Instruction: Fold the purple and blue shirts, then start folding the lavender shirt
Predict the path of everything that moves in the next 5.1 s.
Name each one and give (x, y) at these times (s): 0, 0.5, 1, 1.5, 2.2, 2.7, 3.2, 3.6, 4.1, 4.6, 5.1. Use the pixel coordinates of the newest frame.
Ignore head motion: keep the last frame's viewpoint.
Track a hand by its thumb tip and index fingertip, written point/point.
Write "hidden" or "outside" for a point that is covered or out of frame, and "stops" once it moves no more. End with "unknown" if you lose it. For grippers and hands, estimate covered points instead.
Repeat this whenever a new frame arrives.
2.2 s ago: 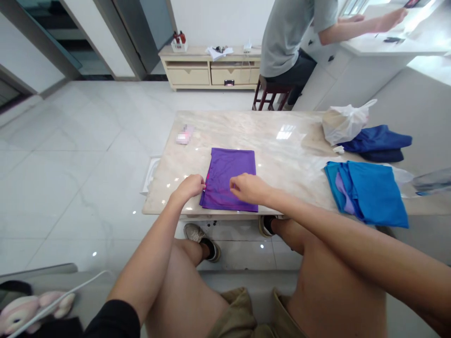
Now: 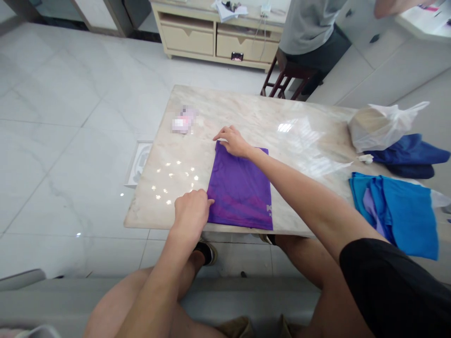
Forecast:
dark purple shirt: (241, 188) (242, 188) (241, 187) (239, 185) (238, 185) (241, 186) (241, 186) (241, 187) (242, 187) (250, 172) (257, 171)
left hand: (210, 201)/(202, 201) (209, 203)/(208, 205) (211, 204)/(208, 206) (204, 217)/(194, 220) (201, 208)/(193, 209) (219, 177)/(219, 180) unknown
right hand: (221, 142)/(214, 142) (216, 148)/(217, 147) (212, 142)/(216, 140) (213, 134)/(217, 136) (224, 130)/(228, 134) (284, 170)/(286, 173) (272, 182)/(275, 180) (262, 173)/(265, 178) (257, 174)/(266, 180) (279, 149)/(279, 154) (298, 138)/(289, 148)

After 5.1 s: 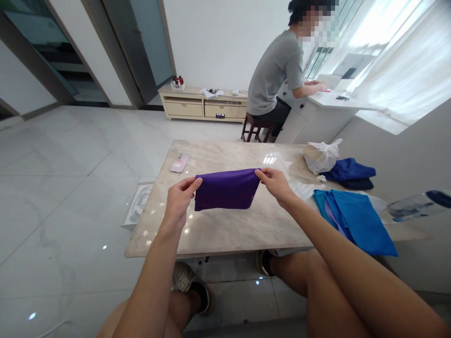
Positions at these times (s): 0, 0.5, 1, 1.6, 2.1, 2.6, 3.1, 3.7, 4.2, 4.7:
dark purple shirt: (225, 190) (218, 189) (224, 190) (230, 206) (232, 216) (231, 216) (226, 220) (221, 221) (178, 206) (174, 202)
left hand: (205, 178)/(200, 179) (197, 179)/(191, 179) (196, 179)/(192, 180) (201, 186)/(197, 191) (211, 225)/(200, 237) (211, 235)/(202, 234) (195, 201)/(190, 204) (182, 194)/(182, 198) (146, 207)/(153, 212) (157, 201)/(159, 205)
right hand: (252, 169)/(253, 175) (240, 180)/(241, 178) (250, 169)/(253, 171) (248, 177)/(254, 179) (253, 214)/(261, 215) (256, 220)/(261, 220) (242, 222)/(240, 207) (233, 232)/(223, 214) (178, 214)/(177, 199) (184, 193)/(183, 183)

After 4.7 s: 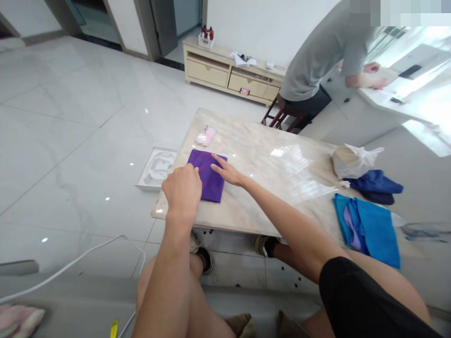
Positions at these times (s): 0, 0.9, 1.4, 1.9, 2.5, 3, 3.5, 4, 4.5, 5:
bright blue T-shirt: (374, 231) (369, 223) (395, 212) (278, 181) (264, 194) (293, 156) (302, 194) (288, 204) (293, 209) (297, 205)
left hand: (196, 170)/(193, 174) (303, 191)/(287, 194) (310, 193)/(295, 198) unknown
right hand: (213, 168)/(212, 157) (380, 231)/(377, 231) (434, 195)/(418, 192) (303, 172)/(292, 184) (273, 183)/(283, 194) (342, 158)/(340, 170) (334, 160)/(320, 173) (317, 178)/(315, 177) (294, 207)/(283, 191) (344, 173)/(330, 179)

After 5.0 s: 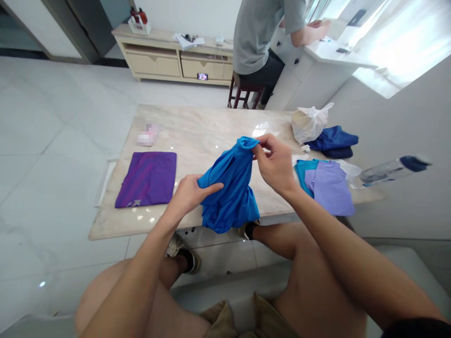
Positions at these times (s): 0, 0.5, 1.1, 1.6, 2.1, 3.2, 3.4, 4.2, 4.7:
bright blue T-shirt: (229, 188) (205, 199) (192, 187) (208, 191) (216, 187) (220, 194) (220, 196) (237, 196) (224, 197)
left hand: (222, 181)/(211, 185) (189, 168)/(197, 160) (166, 157)/(164, 160) (165, 153)/(167, 157) (163, 140)/(163, 150) (208, 156)/(204, 167) (207, 168)/(204, 173) (221, 180)/(221, 185) (210, 163)/(206, 175)
right hand: (250, 142)/(251, 151) (200, 186)/(205, 167) (244, 146)/(239, 135) (243, 164)/(241, 158) (255, 148)/(262, 153) (258, 152)/(260, 158) (260, 151)/(257, 153) (263, 144)/(256, 145) (240, 176)/(229, 166)

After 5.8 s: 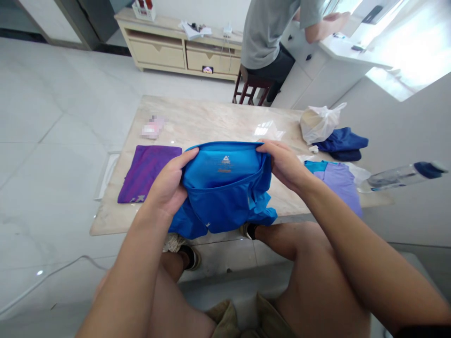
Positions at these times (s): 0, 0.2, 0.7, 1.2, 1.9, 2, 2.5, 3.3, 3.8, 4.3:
bright blue T-shirt: (223, 190) (221, 192) (227, 200) (256, 242) hidden hidden hidden (239, 191) (238, 198) (238, 198)
left hand: (201, 145)/(205, 152) (200, 147)/(195, 163) (208, 178)/(191, 183) (138, 190)/(110, 201) unknown
right hand: (251, 149)/(259, 154) (252, 147)/(257, 153) (261, 171)/(274, 176) (362, 159)/(359, 165) outside outside unknown

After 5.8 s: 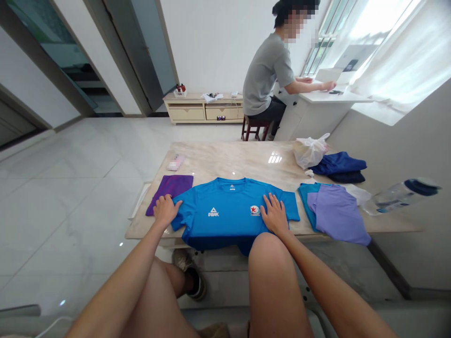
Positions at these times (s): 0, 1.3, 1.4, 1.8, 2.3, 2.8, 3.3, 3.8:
left hand: (180, 200)/(171, 197) (188, 192)/(184, 187) (188, 191)/(184, 187) (180, 195)/(176, 188) (175, 192)/(169, 186) (170, 190)/(163, 185) (169, 187)/(161, 183) (215, 203)/(209, 191)

